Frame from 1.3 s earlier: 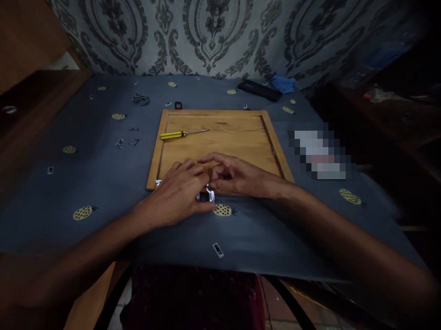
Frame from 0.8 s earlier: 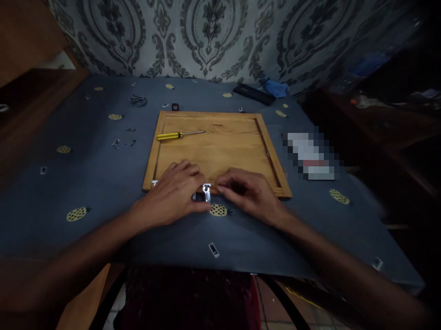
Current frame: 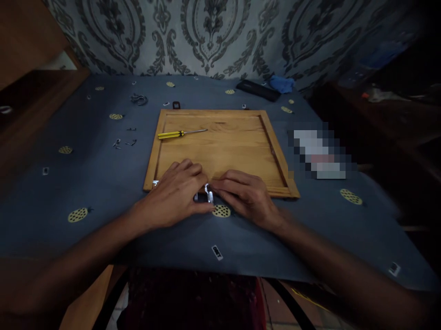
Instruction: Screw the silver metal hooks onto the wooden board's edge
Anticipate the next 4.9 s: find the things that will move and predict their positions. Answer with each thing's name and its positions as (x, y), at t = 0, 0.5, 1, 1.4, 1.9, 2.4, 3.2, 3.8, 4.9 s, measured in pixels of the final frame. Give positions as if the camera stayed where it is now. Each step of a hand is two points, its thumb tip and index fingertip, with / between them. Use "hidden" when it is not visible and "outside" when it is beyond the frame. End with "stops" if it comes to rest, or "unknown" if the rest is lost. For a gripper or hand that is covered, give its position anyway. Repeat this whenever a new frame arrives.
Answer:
yellow and black screwdriver: (178, 134) (178, 134) (178, 134) (178, 134) (178, 134) (178, 134) (172, 135) (237, 131) (246, 153)
right hand: (215, 188)/(209, 192) (213, 189)/(209, 193) (214, 187)/(207, 185) (214, 188)/(207, 187) (214, 188)/(208, 186) (216, 180)/(210, 181) (171, 142)/(165, 137) (229, 120)/(237, 132) (246, 142)/(243, 145)

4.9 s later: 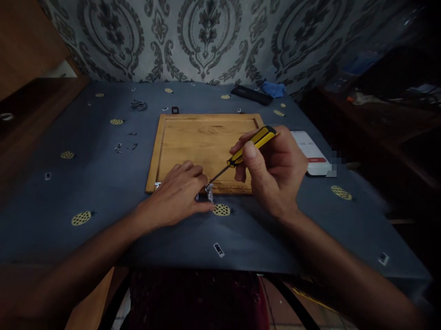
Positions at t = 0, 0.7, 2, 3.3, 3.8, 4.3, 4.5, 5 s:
yellow and black screwdriver: (243, 153) (239, 155) (230, 158) (231, 160) (229, 160) (226, 158) (224, 156) (231, 154)
right hand: (243, 143)/(240, 146) (236, 148)/(234, 148) (222, 159)/(221, 152) (218, 162)/(224, 161) (216, 164)/(224, 160) (216, 162)/(230, 155) (216, 162)/(212, 149) (222, 157)/(225, 153)

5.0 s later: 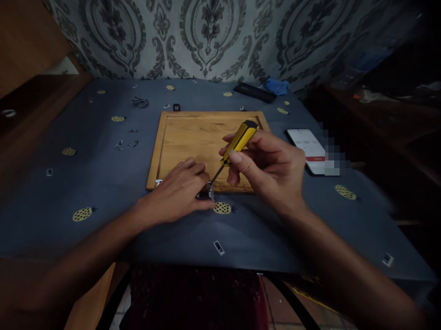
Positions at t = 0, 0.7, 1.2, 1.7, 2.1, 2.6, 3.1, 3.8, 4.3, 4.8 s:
yellow and black screwdriver: (233, 149) (227, 153) (223, 151) (227, 151) (228, 151) (230, 150) (229, 152) (228, 155) (224, 153) (235, 148)
right hand: (223, 153)/(226, 149) (218, 159)/(223, 157) (220, 155)/(213, 149) (219, 158)/(221, 149) (219, 159)/(222, 152) (219, 158)/(225, 153) (218, 160)/(224, 152) (212, 166)/(225, 157) (215, 165)/(217, 155) (222, 158)/(241, 156)

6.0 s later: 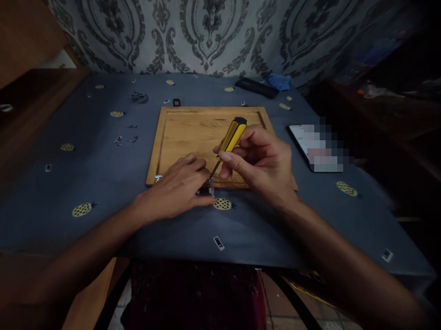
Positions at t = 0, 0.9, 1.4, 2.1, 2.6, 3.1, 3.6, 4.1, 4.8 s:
yellow and black screwdriver: (227, 147) (235, 141) (228, 145) (225, 151) (223, 146) (214, 138) (223, 139) stops
right hand: (215, 160)/(229, 150) (218, 153)/(237, 145) (212, 159)/(230, 150) (209, 171)/(226, 156) (212, 160)/(220, 148) (202, 150)/(214, 138) (211, 150)/(221, 139) (214, 152)/(227, 144) (215, 154)/(217, 149)

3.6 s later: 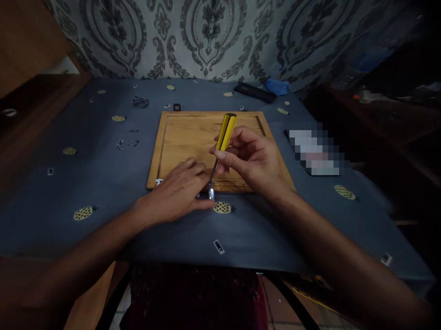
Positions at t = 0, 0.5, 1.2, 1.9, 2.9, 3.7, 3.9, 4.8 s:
yellow and black screwdriver: (222, 145) (226, 147) (223, 147) (222, 147) (232, 144) (227, 149) (228, 152) (229, 154)
right hand: (210, 155)/(220, 145) (213, 158)/(226, 149) (214, 159)/(216, 154) (211, 160)/(214, 150) (217, 151)/(220, 142) (210, 163)/(219, 154) (213, 161)/(219, 158) (211, 168)/(220, 159)

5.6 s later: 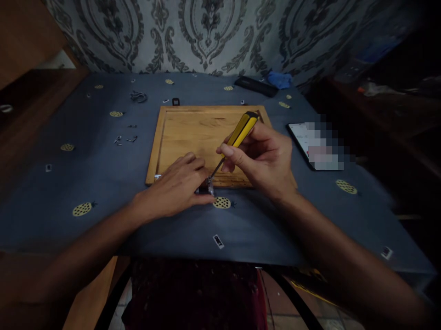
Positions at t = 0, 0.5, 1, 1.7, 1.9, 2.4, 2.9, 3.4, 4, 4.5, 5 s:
yellow and black screwdriver: (234, 143) (230, 145) (230, 147) (241, 142) (236, 143) (233, 146) (229, 153) (230, 150) stops
right hand: (216, 151)/(230, 151) (213, 157)/(221, 150) (210, 162)/(222, 154) (220, 148)/(235, 151) (217, 150)/(232, 151) (212, 158)/(227, 153) (212, 168)/(217, 161) (214, 165)/(215, 154) (214, 162)/(217, 153) (211, 167)/(216, 152) (209, 162)/(223, 155)

